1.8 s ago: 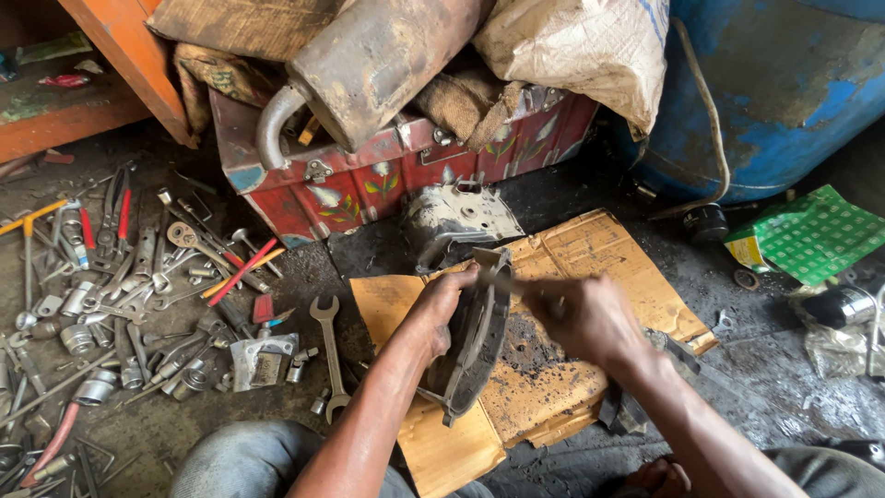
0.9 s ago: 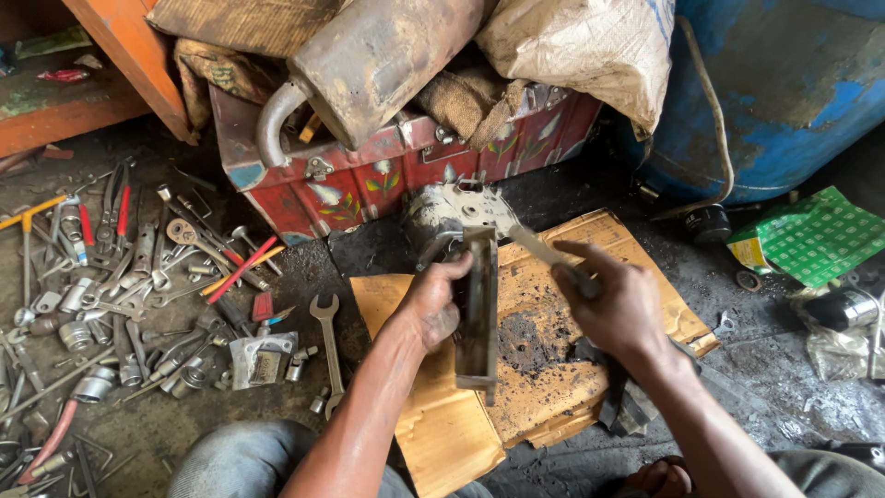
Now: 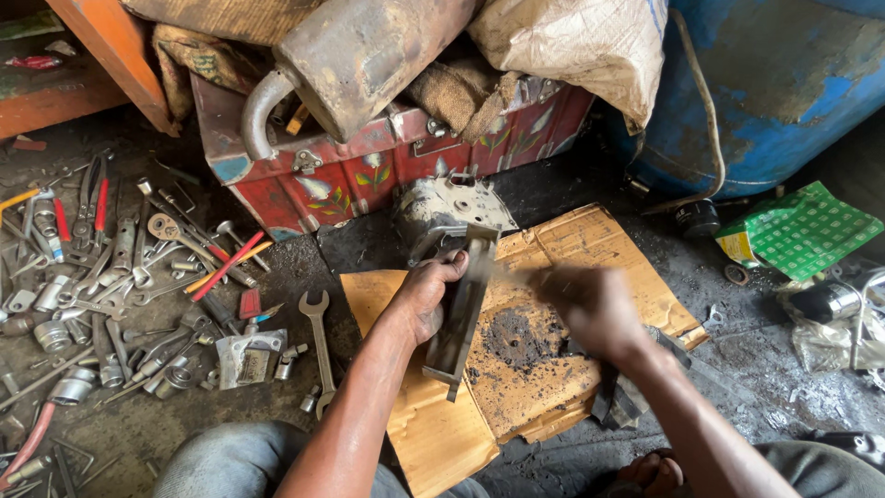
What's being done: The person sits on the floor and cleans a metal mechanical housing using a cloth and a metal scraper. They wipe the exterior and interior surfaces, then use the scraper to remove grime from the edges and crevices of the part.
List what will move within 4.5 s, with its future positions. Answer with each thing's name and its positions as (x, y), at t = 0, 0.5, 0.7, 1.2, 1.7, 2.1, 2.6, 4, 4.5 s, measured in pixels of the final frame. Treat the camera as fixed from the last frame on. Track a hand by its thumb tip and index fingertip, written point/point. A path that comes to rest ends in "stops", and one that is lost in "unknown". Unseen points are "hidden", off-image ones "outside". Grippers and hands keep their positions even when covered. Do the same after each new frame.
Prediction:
flat metal scraper: (523, 278) (509, 296) (514, 268) (514, 272) (527, 281) (513, 262) (507, 253) (513, 253) (512, 265)
left hand: (464, 258)/(476, 254) (462, 257)/(466, 259) (459, 256)/(464, 259) (454, 250)/(464, 257) (450, 237)/(460, 247) (470, 233)/(472, 253) (464, 227)/(466, 253) (467, 232)/(463, 262) (470, 234)/(466, 261)
right hand: (550, 292)/(536, 280) (522, 301)/(508, 291) (530, 290)/(514, 287) (528, 303)/(511, 297) (538, 291)/(531, 270) (528, 276)/(505, 256) (520, 265)/(500, 254) (537, 272)/(510, 250) (540, 280)/(510, 258)

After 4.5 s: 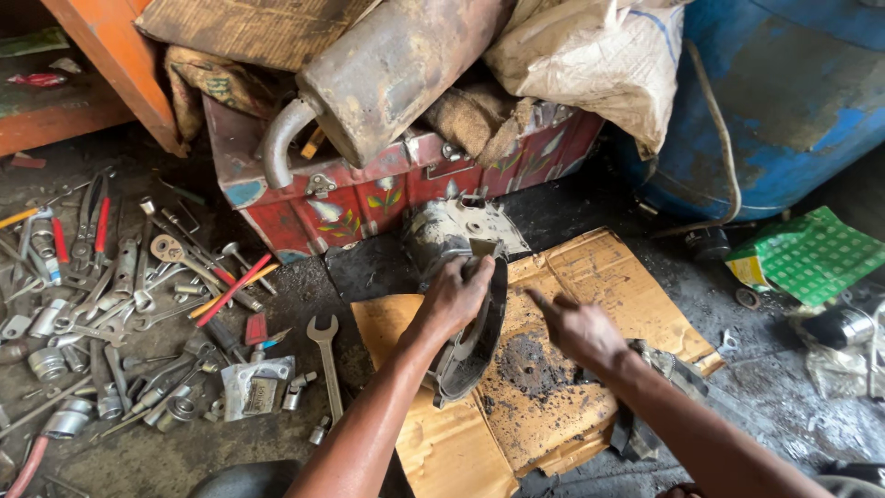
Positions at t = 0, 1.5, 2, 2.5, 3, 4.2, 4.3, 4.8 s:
flat metal scraper: (524, 290) (512, 315) (506, 338) (521, 319) (513, 324) (519, 327) (520, 325) (510, 323)
left hand: (484, 260)/(479, 287) (481, 262)/(475, 291) (469, 259)/(463, 287) (475, 265)/(467, 292) (475, 262)/(461, 292) (464, 261)/(458, 286) (464, 259)/(453, 289) (485, 281)/(469, 284)
right hand: (553, 306)/(522, 284) (534, 329)/(517, 302) (527, 337)/(505, 323) (535, 329)/(529, 315) (530, 336)/(522, 324) (537, 338)/(527, 330) (538, 338)/(524, 322) (534, 347)/(524, 335)

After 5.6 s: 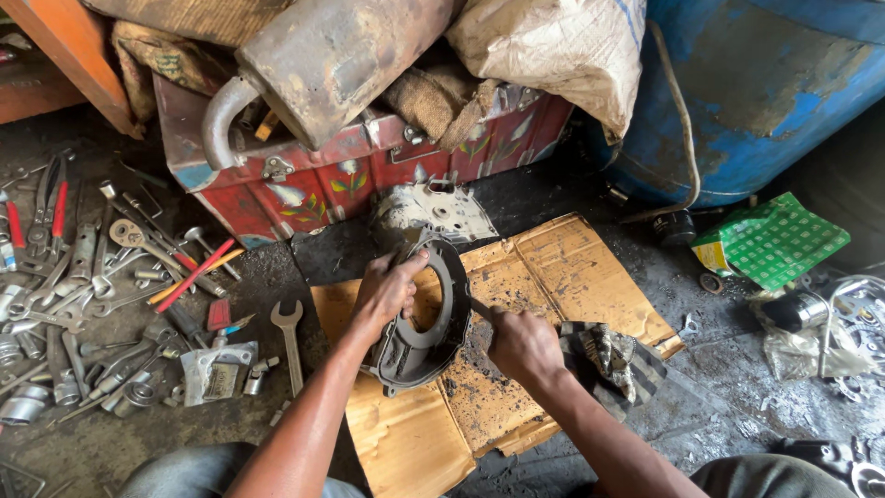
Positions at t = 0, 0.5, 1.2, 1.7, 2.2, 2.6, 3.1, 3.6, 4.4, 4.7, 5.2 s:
dark round metal housing: (422, 314) (424, 310) (434, 313) (435, 318) (435, 318) (431, 319) (431, 322) (473, 251) (473, 328) (456, 308) (430, 324)
flat metal scraper: (485, 313) (494, 313) (482, 263) (481, 271) (482, 274) (479, 283) (491, 307) (568, 275) (577, 276) (556, 279) (500, 306)
left hand: (424, 253)/(421, 269) (426, 252)/(422, 268) (438, 251)/(433, 254) (465, 256)/(426, 230) (452, 259)/(418, 239) (446, 255)/(413, 236) (427, 256)/(426, 256) (507, 285)/(481, 264) (512, 372)/(523, 320) (492, 258)/(477, 260) (443, 262)/(438, 274)
right hand: (506, 325)/(497, 314) (512, 319)/(499, 311) (497, 281)/(489, 260) (489, 285)/(498, 261) (495, 288)/(491, 258) (503, 298)/(499, 296) (508, 319)/(492, 303) (576, 284)/(574, 270) (587, 287)/(589, 277) (565, 290)/(565, 278) (515, 316)/(510, 301)

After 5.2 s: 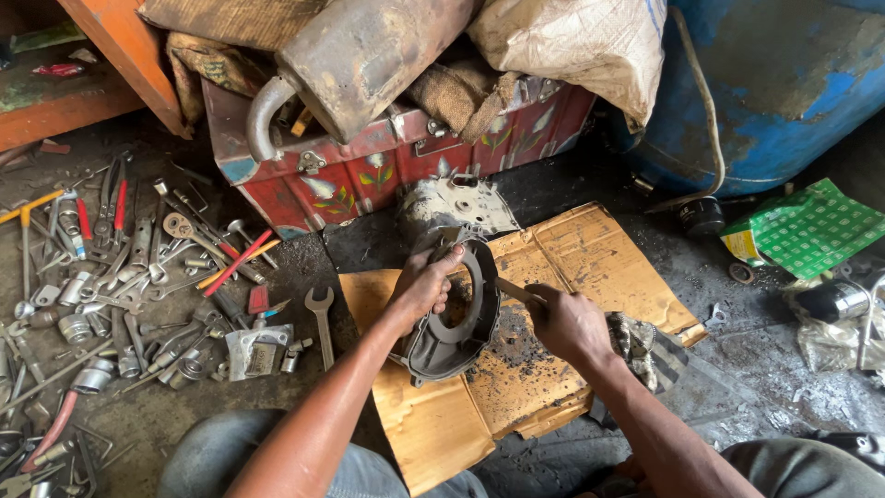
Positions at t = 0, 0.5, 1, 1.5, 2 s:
flat metal scraper: (520, 293) (511, 290) (506, 320) (505, 311) (508, 309)
right hand: (535, 302)/(530, 290) (528, 306)/(516, 287) (523, 315)/(512, 312) stops

